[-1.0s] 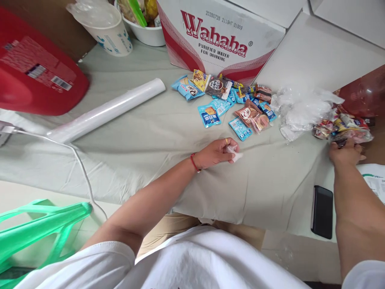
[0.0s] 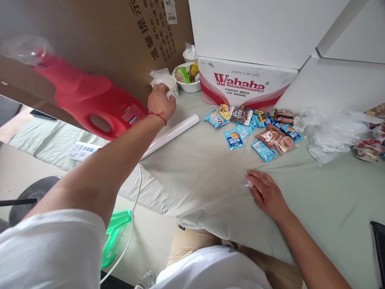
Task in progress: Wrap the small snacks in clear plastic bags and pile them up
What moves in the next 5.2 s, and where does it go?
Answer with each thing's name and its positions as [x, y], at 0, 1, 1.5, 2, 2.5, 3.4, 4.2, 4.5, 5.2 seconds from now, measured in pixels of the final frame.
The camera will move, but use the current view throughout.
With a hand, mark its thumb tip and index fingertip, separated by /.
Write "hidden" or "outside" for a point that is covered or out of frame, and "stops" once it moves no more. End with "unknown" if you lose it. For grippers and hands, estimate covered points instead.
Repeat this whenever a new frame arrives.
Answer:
white paper cup with teal leaf print: [168, 87] [242, 125] [257, 128] [288, 116] [336, 133] [350, 179] hidden hidden hidden
white plastic bowl: [189, 79] [189, 79] [189, 79] [189, 79] [189, 79] [189, 79] [189, 79] [189, 79] [179, 86]
clear plastic film sheet: [248, 182] [268, 179] hidden hidden hidden hidden hidden [325, 205] [316, 200]
green-edged snack stick packet: [182, 75] [182, 75] [182, 75] [182, 75] [182, 75] [182, 75] [182, 75] [182, 75] [173, 82]
yellow snack packet: [194, 71] [194, 71] [194, 71] [194, 71] [194, 71] [194, 71] [194, 71] [194, 71] [189, 79]
crumpled clear plastic wad: [161, 77] [225, 126] [251, 146] [249, 124] [254, 109] [272, 116] stops
left hand: [184, 95]/[175, 91] [233, 118]/[229, 123] [241, 126]/[238, 131] [230, 134]/[227, 131] [259, 132]/[262, 126] [252, 121]/[258, 113] unknown
right hand: [252, 187]/[244, 176] [270, 183]/[263, 171] [251, 138]/[269, 113] [282, 124]/[304, 103] [346, 134]/[346, 131] [365, 195]/[359, 180] unknown

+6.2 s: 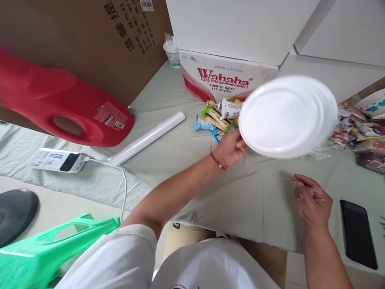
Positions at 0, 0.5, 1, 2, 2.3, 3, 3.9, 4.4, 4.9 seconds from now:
white plastic bowl: [288, 117] outside [376, 169] outside outside [366, 115] stops
clear plastic film sheet: [308, 189] hidden hidden hidden hidden [268, 157] [256, 158] [249, 157] [267, 151]
yellow snack packet: [223, 104] [245, 117] stops
left hand: [249, 125]/[245, 132] [270, 171]/[271, 172] [270, 172]/[269, 172] [270, 173]/[270, 173] [269, 173]/[271, 172] [263, 154]/[254, 150] [252, 163]/[249, 160] [250, 161]/[244, 163] [238, 144]/[238, 149]
right hand: [301, 183]/[297, 177] [372, 208]/[377, 203] [366, 181]/[363, 180] [375, 168]/[380, 165] outside [267, 157]/[274, 152] [260, 158]/[262, 159] [253, 162]/[253, 160] [281, 157]/[283, 159]

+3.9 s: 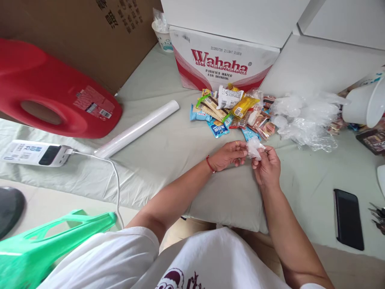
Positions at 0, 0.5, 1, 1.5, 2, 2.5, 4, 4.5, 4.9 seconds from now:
clear plastic film sheet: [254, 149] [247, 147] [266, 142] [248, 156] [243, 159] [248, 150] [262, 160] [251, 162] [264, 158]
left hand: [250, 153]/[246, 151] [248, 151]/[241, 154] [236, 134]/[235, 139] [249, 150]/[242, 148] [253, 156]/[249, 149] [241, 137]/[237, 140] [236, 134]/[231, 133] [244, 138]/[237, 137] [239, 140]/[233, 135]
right hand: [259, 148]/[260, 150] [251, 153]/[251, 151] [280, 147]/[282, 149] [260, 150]/[260, 153] [254, 154]/[253, 152] [266, 150]/[265, 151] [298, 176]/[296, 175] [252, 176]/[260, 168] [270, 172]/[266, 174]

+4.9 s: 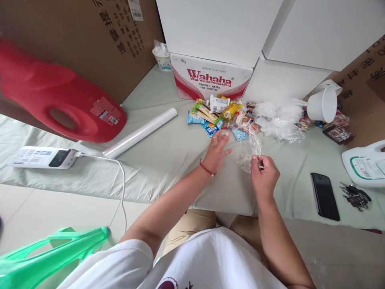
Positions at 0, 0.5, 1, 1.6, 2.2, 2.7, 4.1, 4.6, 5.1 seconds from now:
clear plastic film sheet: [248, 146] [231, 162] [227, 161] [232, 159] [231, 164] [229, 165] [226, 168] [227, 171] [238, 170]
left hand: [227, 133]/[224, 131] [218, 149]/[220, 153] [205, 151]/[199, 143] [218, 158]/[212, 166] [212, 199]/[222, 169] [210, 183]/[209, 182] [192, 149]/[196, 141] [217, 142]/[219, 136] [213, 150]/[215, 151]
right hand: [254, 157]/[253, 160] [254, 166]/[253, 170] [256, 162]/[258, 159] [260, 158]/[262, 149] [244, 186]/[235, 177] [253, 169]/[246, 159] [216, 203]/[209, 190] [219, 208]/[211, 193] [216, 206]/[215, 184]

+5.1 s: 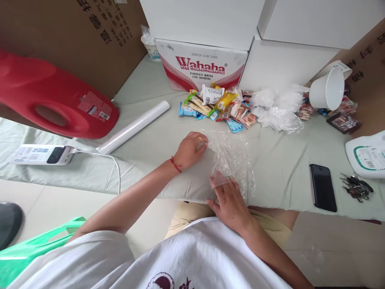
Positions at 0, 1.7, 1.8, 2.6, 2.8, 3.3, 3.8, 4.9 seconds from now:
clear plastic film sheet: [232, 163] [230, 165] [231, 166] [228, 157] [229, 159] [224, 163] stops
pink snack packet: hidden hidden hidden hidden hidden [246, 119] [264, 124] [224, 159]
brown biscuit packet: [245, 116] [245, 116] [245, 116] [245, 116] [245, 116] [245, 116] [245, 116] [236, 112]
left hand: [205, 143]/[208, 144] [213, 164]/[219, 164] [218, 167]/[223, 169] [206, 163]/[206, 167] [211, 162]/[210, 154] [210, 163]/[208, 148] unknown
right hand: [209, 199]/[209, 177] [206, 192]/[199, 186] [207, 194]/[203, 191] [246, 174]/[246, 167] [246, 170]/[246, 164] [250, 133]/[250, 125] [274, 123]/[271, 122] [234, 103]/[236, 107]

